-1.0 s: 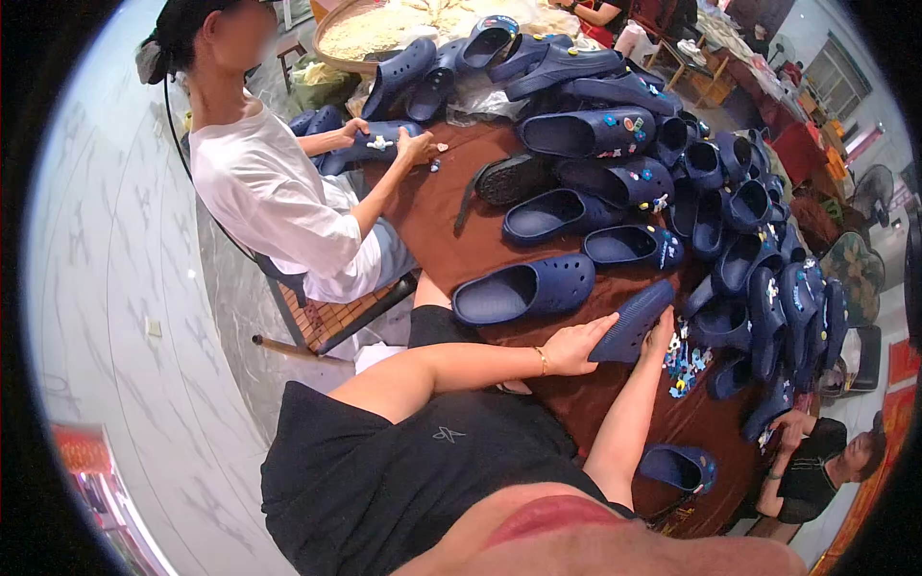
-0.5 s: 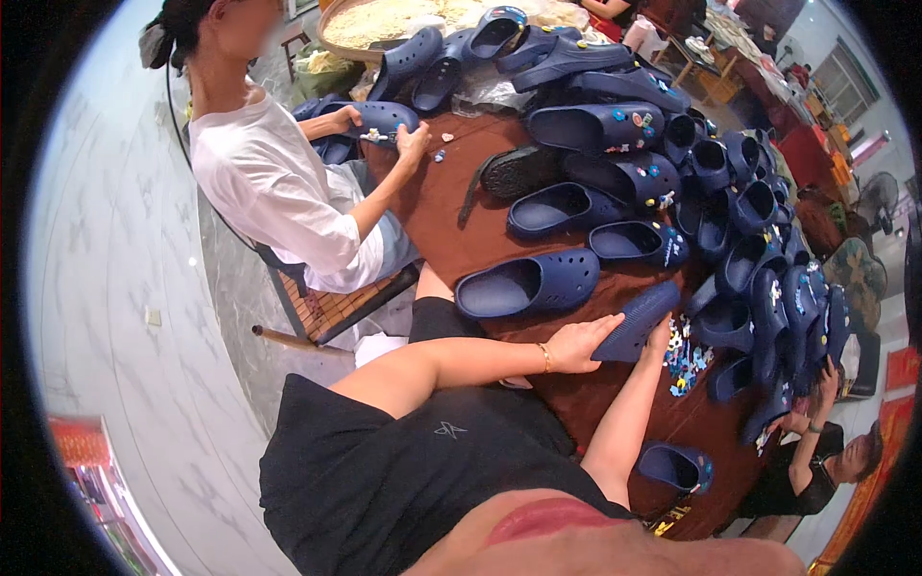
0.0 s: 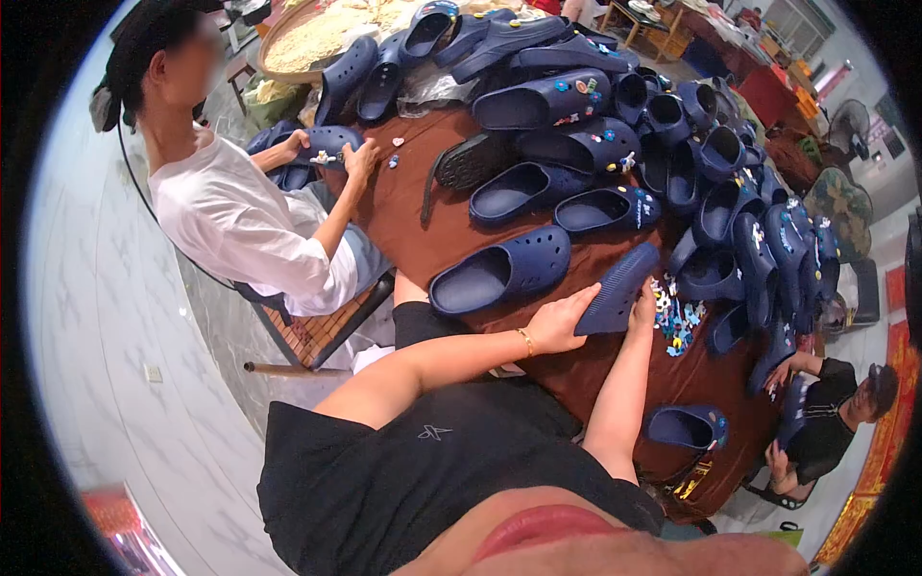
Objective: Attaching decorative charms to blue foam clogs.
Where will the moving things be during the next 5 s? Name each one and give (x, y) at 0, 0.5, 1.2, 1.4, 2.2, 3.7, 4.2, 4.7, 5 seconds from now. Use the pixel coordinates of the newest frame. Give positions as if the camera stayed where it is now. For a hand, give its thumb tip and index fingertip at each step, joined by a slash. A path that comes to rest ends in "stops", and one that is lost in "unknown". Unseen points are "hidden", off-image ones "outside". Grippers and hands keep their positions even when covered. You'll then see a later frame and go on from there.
plain blue foam clog: (618, 289) (614, 286) (612, 283) (615, 285) (572, 305) (588, 316) (588, 316) (591, 319) (597, 316)
plain blue foam clog: (501, 271) (501, 271) (501, 271) (501, 271) (501, 271) (539, 278) (537, 293) (546, 298) (545, 299)
left hand: (583, 336)/(597, 286) (583, 333)/(595, 284) (582, 332)/(593, 279) (584, 333)/(595, 278) (556, 317)/(554, 280) (507, 266)/(519, 266) (520, 282)/(519, 268) (520, 281)/(526, 269) (514, 279)/(516, 270)
right hand: (644, 277)/(632, 269) (637, 284)/(625, 274) (630, 292)/(622, 281) (631, 291)/(622, 280) (648, 301)/(644, 290) (586, 295)/(595, 275) (567, 310)/(583, 299) (550, 334)/(573, 343) (562, 319)/(564, 331)

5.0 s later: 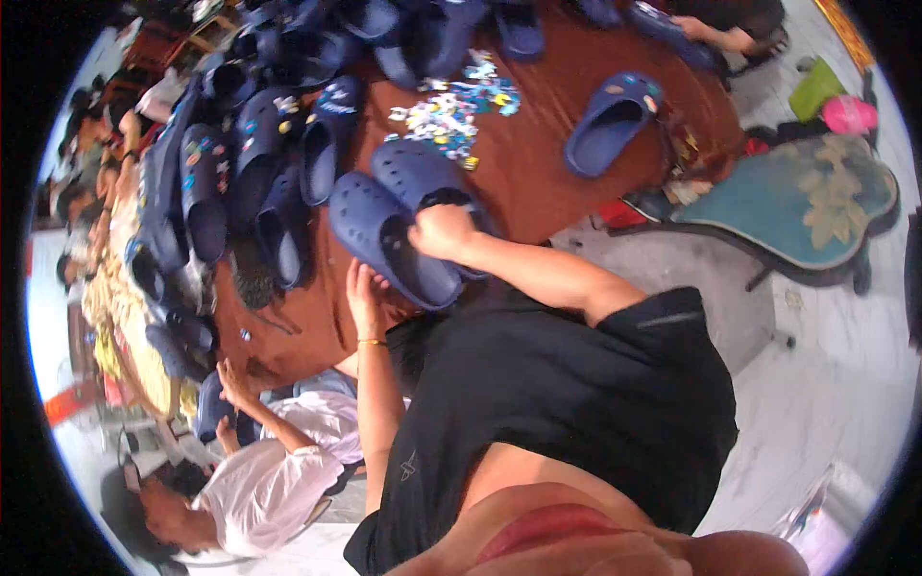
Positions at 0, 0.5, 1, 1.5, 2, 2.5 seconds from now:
plain blue foam clog: (431, 190) (591, 91) (573, 96) stops
plain blue foam clog: (393, 240) (528, 96) (507, 86) stops
blue clog with white lettering charm: (330, 137) (335, 137) (348, 181) (367, 209) (380, 213) (383, 214)
left hand: (363, 268)/(361, 257) (358, 188)/(335, 167) (379, 242)/(371, 234) (409, 223)/(391, 210) (417, 229)/(402, 212) (418, 229)/(404, 209)
right hand: (415, 233)/(433, 231) (553, 102)/(570, 101) (491, 123)/(489, 120) (339, 188)/(336, 170) (357, 188)/(365, 178) (360, 194)/(353, 188)

